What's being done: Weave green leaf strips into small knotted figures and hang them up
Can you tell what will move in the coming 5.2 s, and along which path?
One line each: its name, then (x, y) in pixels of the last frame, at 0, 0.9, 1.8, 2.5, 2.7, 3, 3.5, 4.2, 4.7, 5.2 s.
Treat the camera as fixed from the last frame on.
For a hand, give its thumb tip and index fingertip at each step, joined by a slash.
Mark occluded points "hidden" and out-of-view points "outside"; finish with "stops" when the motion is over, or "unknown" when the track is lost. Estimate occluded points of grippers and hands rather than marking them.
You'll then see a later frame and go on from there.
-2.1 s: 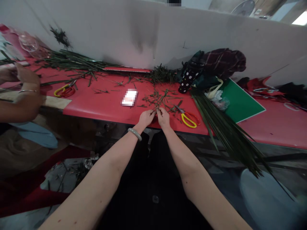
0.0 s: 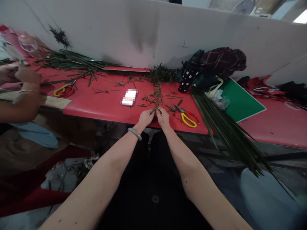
right hand: (157, 110)/(155, 110) (157, 110)/(156, 108) (158, 109)/(157, 110) (164, 108)/(162, 108) (160, 109)/(158, 109) (159, 109)/(157, 111) stops

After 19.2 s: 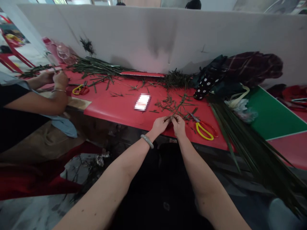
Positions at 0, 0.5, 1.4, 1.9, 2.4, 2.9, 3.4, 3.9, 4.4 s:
woven green leaf figure: (178, 107) (178, 106) (178, 107) (177, 106) (177, 106) (179, 107) (176, 105) (173, 101) (175, 101)
right hand: (172, 118)/(171, 118) (172, 118)/(171, 118) (172, 118)/(171, 119) (171, 117)/(170, 118) (171, 117)/(171, 118) (172, 117)/(171, 118) (180, 155)/(179, 154) (180, 171)/(179, 173) (182, 186)/(181, 186)

